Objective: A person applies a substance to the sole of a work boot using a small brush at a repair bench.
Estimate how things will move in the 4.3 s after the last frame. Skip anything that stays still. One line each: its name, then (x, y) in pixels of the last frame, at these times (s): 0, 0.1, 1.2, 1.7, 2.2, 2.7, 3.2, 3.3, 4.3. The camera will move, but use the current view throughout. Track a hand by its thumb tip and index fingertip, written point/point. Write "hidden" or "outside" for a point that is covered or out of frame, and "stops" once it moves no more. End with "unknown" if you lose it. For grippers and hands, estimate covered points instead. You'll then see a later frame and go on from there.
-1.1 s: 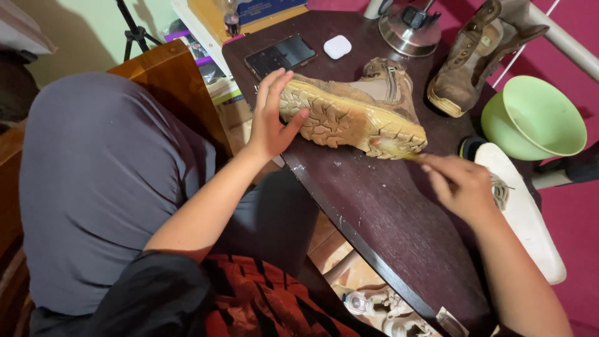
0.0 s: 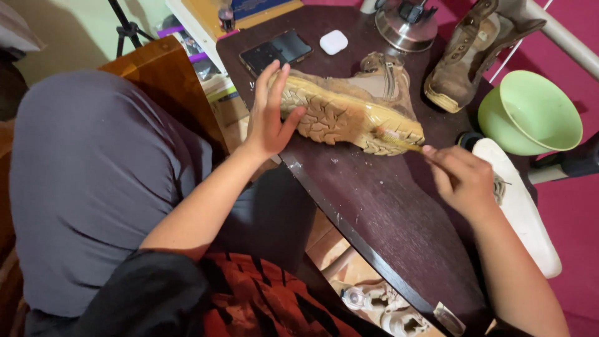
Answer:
tan work boot with yellowish sole: (348, 109) (348, 107) (349, 103) (348, 102) (330, 107) (333, 104) (333, 99) (333, 97) (313, 102)
yellow toothbrush: (408, 145) (391, 158) (403, 144) (397, 151) (393, 159) (408, 147) (398, 148) (385, 157) (382, 161)
left hand: (302, 104)/(287, 66) (302, 104)/(290, 69) (323, 135)/(297, 70) (315, 116)/(275, 53) (276, 67)/(270, 57) (279, 58)/(272, 57) (277, 54)/(270, 56) (278, 56)/(270, 56) (246, 55)/(251, 51)
right hand: (427, 163)/(420, 165) (424, 166)/(415, 168) (427, 161)/(421, 159) (427, 163)/(416, 161) (416, 167)/(412, 167) (422, 162)/(419, 163) (414, 164)/(407, 162) (416, 164)/(407, 164) (411, 163)/(399, 157)

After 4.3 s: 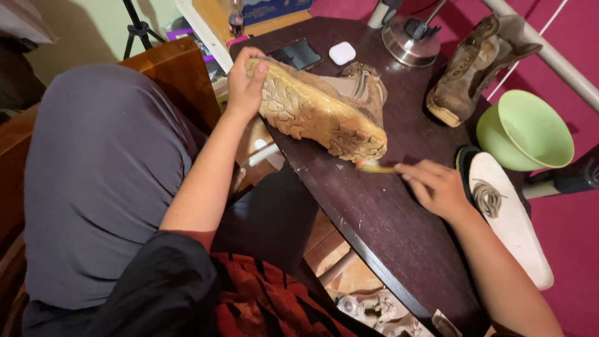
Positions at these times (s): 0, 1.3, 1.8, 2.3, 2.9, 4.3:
yellow toothbrush: (385, 169) (397, 158) (400, 156) (406, 148) (381, 165) (421, 134)
left hand: (262, 62)/(265, 59) (263, 64)/(265, 60) (262, 65)/(264, 60) (263, 65)/(265, 61) (264, 66)/(264, 60) (276, 76)/(272, 65)
right hand: (413, 173)/(401, 166) (411, 169)/(402, 164) (415, 168)/(404, 164) (419, 162)/(413, 154) (406, 169)/(395, 165) (431, 97)/(450, 104)

